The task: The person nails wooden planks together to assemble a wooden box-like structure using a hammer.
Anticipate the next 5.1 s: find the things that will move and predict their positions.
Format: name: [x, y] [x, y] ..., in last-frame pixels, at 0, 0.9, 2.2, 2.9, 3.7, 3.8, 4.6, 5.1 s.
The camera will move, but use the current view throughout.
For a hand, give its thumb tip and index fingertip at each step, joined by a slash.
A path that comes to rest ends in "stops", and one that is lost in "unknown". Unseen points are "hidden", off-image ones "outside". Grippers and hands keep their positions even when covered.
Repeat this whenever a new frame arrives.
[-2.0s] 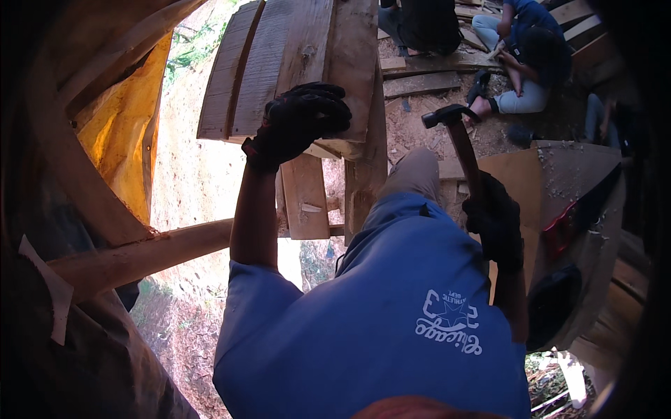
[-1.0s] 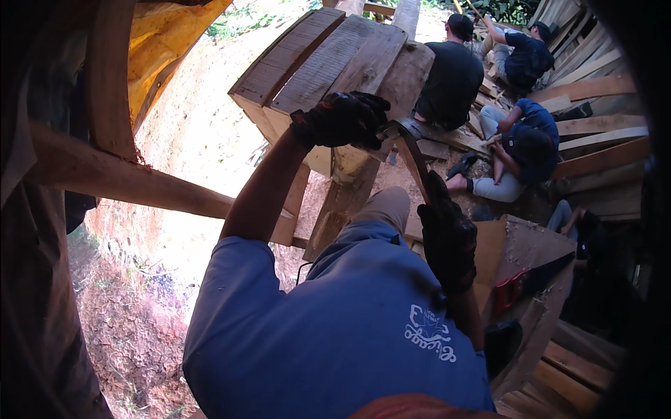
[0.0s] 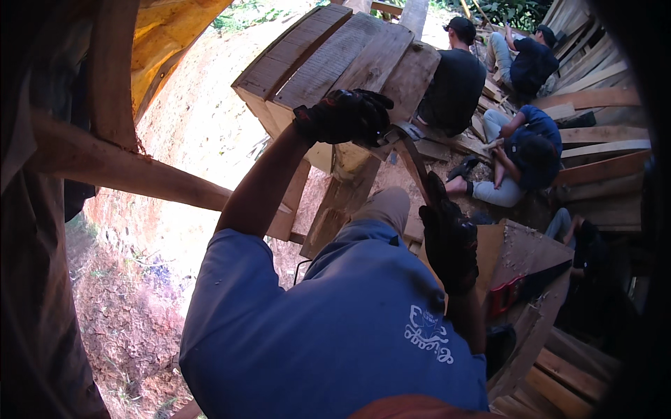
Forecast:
claw hammer with wooden handle: [415, 168] [451, 148] [460, 160] [431, 142] hidden hidden [439, 85] [440, 85]
brown wooden plank with a knot: [405, 92] [406, 93] [409, 94] [402, 101] [404, 104] [402, 106] [404, 93] [401, 99]
left hand: [374, 140]/[376, 135] [360, 101]/[388, 110] [370, 119]/[384, 112] [391, 167]/[350, 115] [385, 143]/[349, 116] [383, 142]/[347, 116] [379, 166]/[339, 124] [366, 158]/[328, 106]
right hand: [432, 212]/[440, 178] [446, 203]/[457, 169] [450, 183]/[450, 175] [422, 169]/[424, 162] [410, 119]/[403, 118] [406, 118]/[400, 117] [414, 92]/[421, 99] [415, 97]/[421, 98]

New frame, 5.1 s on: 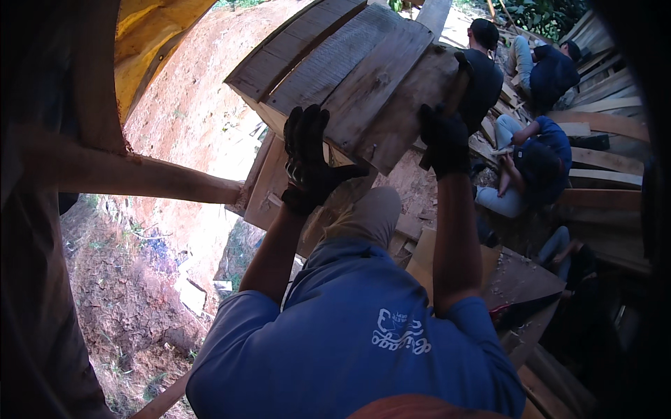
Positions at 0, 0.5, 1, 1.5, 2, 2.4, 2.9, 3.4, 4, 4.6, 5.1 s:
claw hammer with wooden handle: [454, 97] [454, 104] [451, 107] [450, 110] [449, 104] [449, 94] [443, 94] [428, 180] [447, 171] [483, 165] [428, 183]
left hand: [363, 171]/[326, 113] [363, 175]/[345, 111] [359, 178]/[343, 114] [352, 179]/[344, 111] [390, 247]/[396, 223] [425, 167]/[430, 150] [405, 130]/[424, 131] [399, 137]/[417, 130] [402, 132]/[412, 125] [410, 133]/[421, 128] [412, 132]/[423, 126]
right hand: [425, 107]/[431, 109] [426, 115]/[433, 119] [421, 117]/[429, 120] [418, 115]/[427, 116] [417, 112]/[425, 116] [420, 112]/[430, 119] [426, 112]/[431, 113] [442, 228]/[449, 193] [445, 234]/[464, 191] [453, 236]/[470, 196] [442, 238]/[455, 200]

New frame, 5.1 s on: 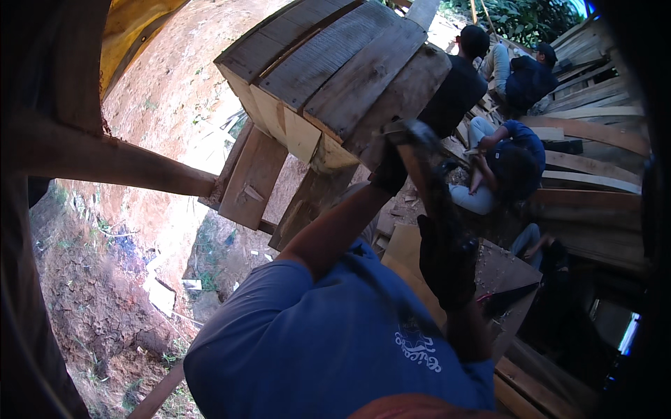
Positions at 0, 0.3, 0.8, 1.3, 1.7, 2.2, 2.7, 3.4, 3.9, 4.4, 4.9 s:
claw hammer with wooden handle: [421, 174] [473, 152] [448, 148] [413, 169] [438, 161] [514, 156] [408, 177] [479, 171] [449, 221] [466, 304] [449, 384]
brown wooden plank with a knot: [399, 104] [397, 102] [401, 104] [402, 101] [410, 107] [401, 105] [405, 101] [403, 104] [392, 98] [420, 114] [420, 114]
left hand: [399, 125]/[408, 121] [401, 125]/[410, 119] [403, 126]/[410, 118] [404, 127]/[409, 117] [409, 130]/[411, 117] [402, 125]/[413, 116] [412, 127]/[419, 115] [406, 124]/[419, 117] [394, 117]/[415, 121] [443, 203]/[450, 194] [440, 360]/[449, 365]
right hand: [435, 227]/[448, 190] [442, 220]/[464, 179] [448, 210]/[450, 189] [434, 220]/[437, 193] [445, 221]/[456, 192] [453, 223]/[474, 193] [444, 228]/[440, 204] [428, 229]/[446, 195] [432, 269]/[454, 239] [440, 325]/[459, 320] [438, 380]/[436, 379]

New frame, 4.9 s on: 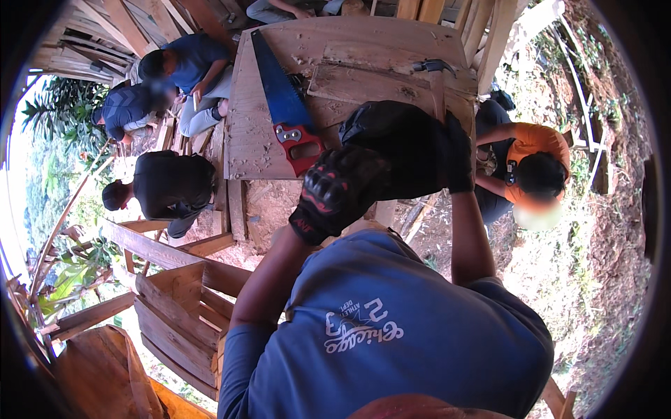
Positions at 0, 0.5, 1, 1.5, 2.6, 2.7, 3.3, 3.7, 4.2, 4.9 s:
claw hammer with wooden handle: [438, 96] [429, 96] [430, 95] [431, 95] [270, 30] [239, 57] [159, 274] [138, 286] [141, 257] [160, 226]
small metal nail: hidden hidden hidden hidden hidden hidden [156, 329] [156, 326] [155, 327] [169, 346]
left hand: [374, 183]/[379, 163] [387, 158]/[394, 139] [382, 159]/[389, 138] [383, 139]/[387, 125] [151, 364]/[150, 359] [151, 359]/[151, 355] [156, 337]/[153, 334] [155, 333]/[155, 330] [153, 335]/[154, 331] [166, 352]/[168, 348]
right hand: [433, 122]/[437, 118] [424, 125]/[432, 115] [424, 125]/[434, 115] [422, 130]/[434, 116] [286, 53]/[280, 56] [258, 71]/[254, 77] [157, 271]/[163, 275] [137, 282]/[144, 285] [142, 259]/[149, 266] [155, 217]/[155, 211]

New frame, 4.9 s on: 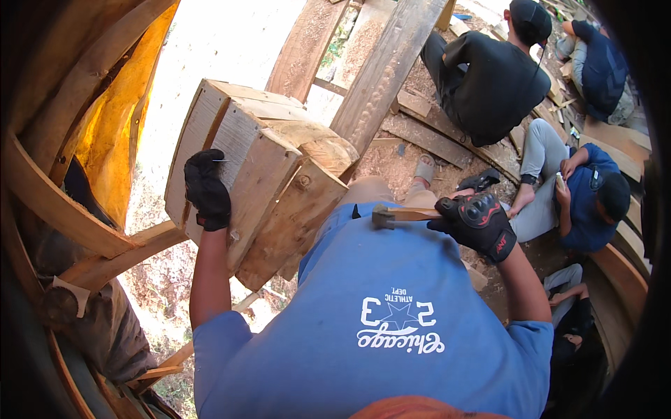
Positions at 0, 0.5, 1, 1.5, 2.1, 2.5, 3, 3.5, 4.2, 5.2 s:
claw hammer with wooden handle: [419, 215] [373, 202] [358, 197] [363, 211] [391, 183] [344, 164] [346, 168] [359, 165] [350, 144] [360, 127]
small metal nail: [221, 161] [220, 163] [228, 157] [229, 157] [221, 168] [221, 169] [225, 167] [230, 166] [237, 161] [303, 185]
left hand: [209, 160]/[216, 155] [202, 164]/[212, 157] [212, 157]/[221, 151] [212, 155]/[219, 149] [205, 164]/[214, 161] [207, 165]/[214, 162] [209, 160]/[218, 160] [212, 166]/[219, 160] [226, 157]/[224, 154] [303, 175]/[295, 167]
right hand: [434, 224]/[446, 214] [408, 194]/[406, 191] [393, 195]/[391, 188] [394, 198]/[390, 190] [400, 210]/[399, 195] [346, 203]/[353, 203] [338, 207]/[348, 202] [344, 205]/[360, 205] [343, 195]/[362, 192] [353, 173]/[363, 175]

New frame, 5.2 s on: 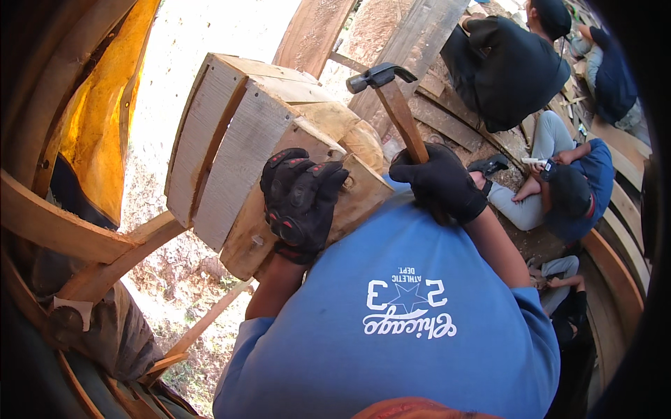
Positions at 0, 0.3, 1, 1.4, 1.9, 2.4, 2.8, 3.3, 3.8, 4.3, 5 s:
claw hammer with wooden handle: [403, 120] [425, 114] [419, 102] [426, 101] [425, 102] [436, 103] [441, 105] [415, 131] [431, 144] [421, 164] [426, 189]
left hand: [342, 175]/[335, 168] [363, 194]/[353, 184] [371, 202]/[365, 191] [366, 203]/[366, 187] [366, 197]/[359, 186] [365, 192]/[356, 184] [356, 180]/[350, 176] [347, 166]/[344, 160] [352, 163]/[352, 156] [357, 158]/[352, 154] [360, 160]/[354, 155]
right hand: [394, 172]/[401, 173] [412, 161]/[420, 163] [412, 150]/[421, 153] [417, 146]/[425, 149] [417, 146]/[422, 149] [423, 148]/[428, 151] [430, 155]/[435, 153] [417, 171]/[426, 172] [438, 190]/[444, 176] [451, 201]/[446, 164] [466, 225]/[452, 194]

